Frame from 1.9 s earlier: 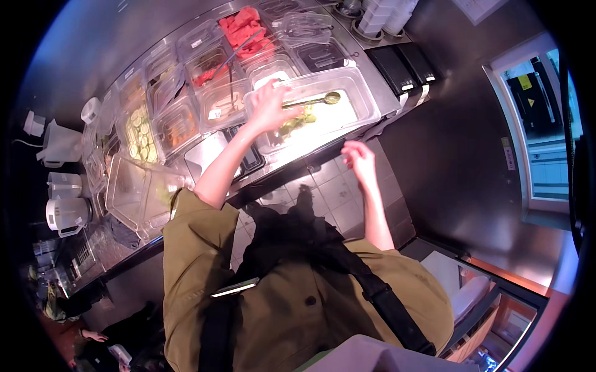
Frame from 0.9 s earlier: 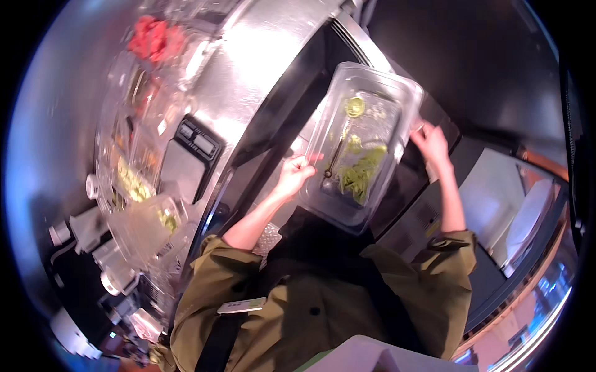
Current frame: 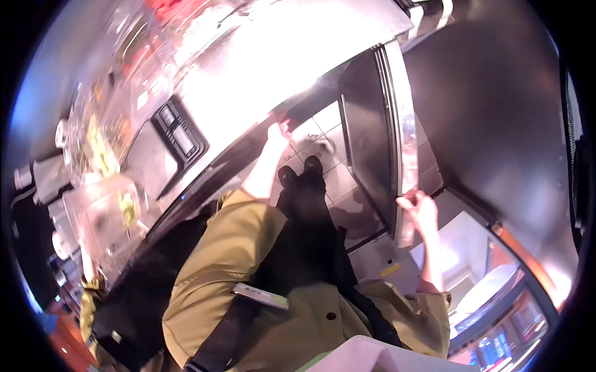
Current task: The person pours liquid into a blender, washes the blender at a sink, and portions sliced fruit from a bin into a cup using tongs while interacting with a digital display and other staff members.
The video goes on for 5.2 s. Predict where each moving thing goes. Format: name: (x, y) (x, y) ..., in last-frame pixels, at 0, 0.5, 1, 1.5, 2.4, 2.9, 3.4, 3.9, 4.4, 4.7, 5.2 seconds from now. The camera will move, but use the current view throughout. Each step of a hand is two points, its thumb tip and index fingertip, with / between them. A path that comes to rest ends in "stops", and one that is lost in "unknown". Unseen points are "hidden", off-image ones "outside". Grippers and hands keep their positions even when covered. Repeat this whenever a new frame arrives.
stainless steel fridge door: (386, 139) (265, 166) hidden hidden hidden hidden hidden hidden hidden hidden hidden
clear blender jar with green fruit: (107, 216) (107, 216) (96, 213) (79, 265) (92, 276) (80, 259) stops
rinse sprayer with black hose: hidden hidden hidden hidden hidden (86, 237) (86, 237) (86, 237) (86, 237) (86, 237) (84, 223)
left hand: (274, 119)/(283, 116) (208, 221)/(211, 217) (280, 284)/(282, 283) (245, 274)/(243, 273) (223, 277)/(225, 278) (165, 292)/(166, 292) (107, 283)/(106, 283) (99, 264)/(96, 261) (100, 258)/(99, 255) (100, 258)/(99, 255) (99, 252)/(101, 250)
right hand: (399, 201)/(411, 198) (186, 228)/(179, 203) (121, 217)/(122, 216) (60, 261)/(75, 262) (81, 264)/(85, 265) (85, 247)/(89, 249) (65, 285)/(62, 286) (57, 300)/(56, 303) (79, 264)/(78, 260) (84, 257)/(83, 249) (87, 227)/(88, 222)

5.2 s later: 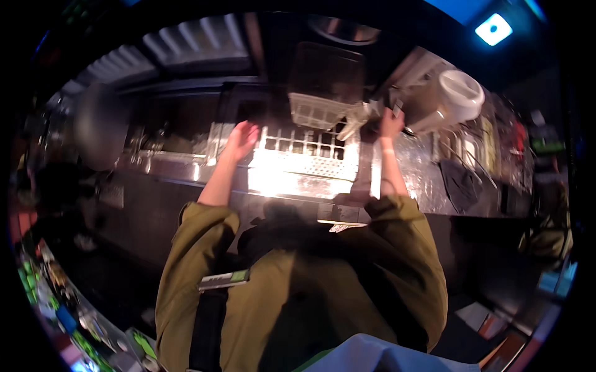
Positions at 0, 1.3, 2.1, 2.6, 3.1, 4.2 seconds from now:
rinse sprayer with black hose: (395, 102) (276, 158) hidden hidden hidden hidden
left hand: (247, 122)/(253, 123) (264, 131)/(262, 124) (177, 209)/(172, 209) (119, 202)/(119, 199) (49, 129)/(50, 127) (38, 151)/(37, 148)
right hand: (389, 108)/(393, 109) (284, 167)/(284, 152) (347, 153)/(359, 143) (153, 163)/(152, 155) (84, 167)/(80, 161) (36, 159)/(36, 152)

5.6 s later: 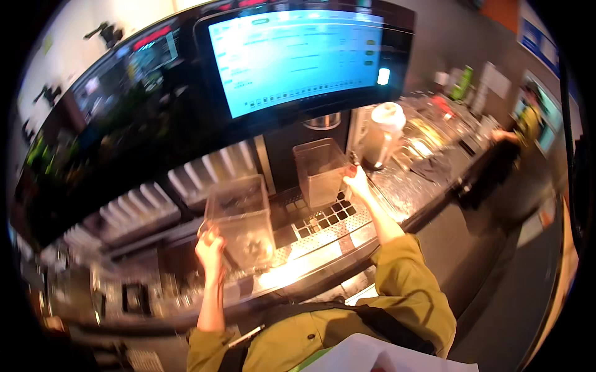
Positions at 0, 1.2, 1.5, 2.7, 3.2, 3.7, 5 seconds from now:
clear blender jar with green fruit: (321, 173) (356, 210) (356, 210) (138, 306) (122, 293) (124, 280) (129, 278)
empty clear blender jar: (240, 223) (319, 171) stops
metal ice scoop: (196, 276) (196, 276) (196, 276) (192, 283) (214, 252) (195, 260) (220, 287)
left hand: (217, 241)/(213, 232) (305, 214)/(286, 209) (378, 258)/(367, 249) (145, 333)/(145, 327) (119, 315)/(123, 313) (115, 296)/(116, 298) (112, 289)/(116, 287)
right hand: (341, 179)/(345, 167) (372, 79)/(380, 60) (389, 179)/(381, 176) (204, 276)/(206, 271) (229, 252)/(234, 250) (220, 251)/(223, 255) (242, 273)/(245, 269)

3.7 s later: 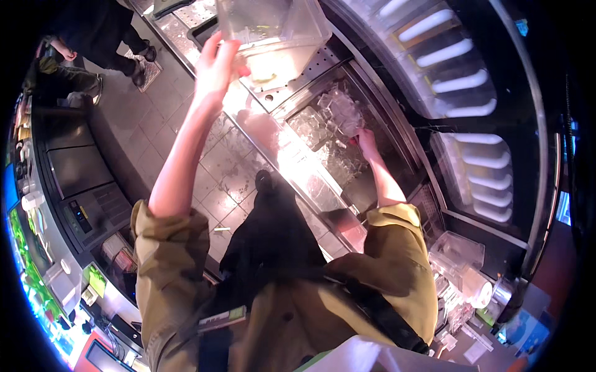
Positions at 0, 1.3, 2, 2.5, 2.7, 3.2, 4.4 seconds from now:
clear blender jar with green fruit: (275, 37) (286, 44) (295, 43) (242, 52) (300, 138) (410, 307) (450, 316)
metal ice scoop: (343, 112) (323, 161) (381, 70) (311, 124) (361, 208) (401, 325) hidden
left hand: (235, 41)/(224, 34) (244, 26)/(246, 25) (253, 69)/(245, 39) (170, 95)/(176, 55) (212, 159)/(229, 102) (419, 315)/(422, 300) (444, 327)/(448, 313)
right hand: (355, 129)/(351, 133) (336, 160)/(340, 160) (432, 92)/(435, 100) (319, 126)/(320, 122) (328, 143)/(332, 139) (369, 329)/(370, 325) (479, 239)/(478, 237)

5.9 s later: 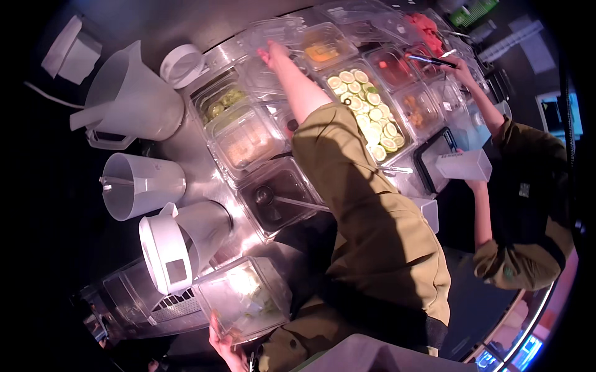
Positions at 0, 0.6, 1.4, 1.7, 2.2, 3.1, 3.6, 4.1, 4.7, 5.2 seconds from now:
clear blender jar with green fruit: (244, 298) (261, 265) (370, 49) (372, 39) (366, 36) (361, 37) (355, 39) (355, 40) (361, 37) (367, 31)
clear plastic bin lid: (265, 45) (327, 146) hidden hidden hidden hidden hidden hidden hidden hidden
left hand: (221, 331)/(210, 308) (224, 317)/(211, 283) (367, 4)/(348, 5) outside outside outside/(336, 5) outside/(333, 2) outside outside outside
right hand: (270, 40)/(269, 42) (361, 249)/(362, 230) (403, 225)/(407, 220) (396, 212)/(399, 206) (447, 73)/(438, 69) (458, 88)/(453, 84) (406, 201)/(408, 197) (402, 203)/(405, 199) stops

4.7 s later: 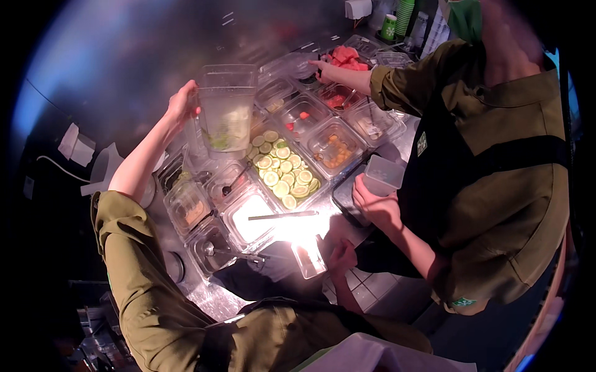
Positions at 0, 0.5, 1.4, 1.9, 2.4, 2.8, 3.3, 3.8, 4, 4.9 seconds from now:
clear blender jar with green fruit: (227, 109) (233, 101) (226, 112) (244, 112) (260, 105) (263, 108) (260, 124) (195, 209) (154, 303) outside
left hand: (195, 83)/(200, 89) (202, 75)/(206, 80) (208, 75)/(212, 88) (223, 76)/(227, 78) (236, 74)/(238, 79) (238, 78)/(237, 85) (239, 87)/(239, 95) (122, 204)/(134, 192) (115, 321)/(119, 294) outside
right hand: (340, 244)/(343, 240) (341, 243)/(344, 239) (381, 174)/(364, 171) (394, 169)/(363, 160) (401, 169)/(369, 163) (364, 231)/(335, 227) (330, 247)/(339, 237) (343, 235)/(344, 230) (349, 234)/(350, 230) unknown

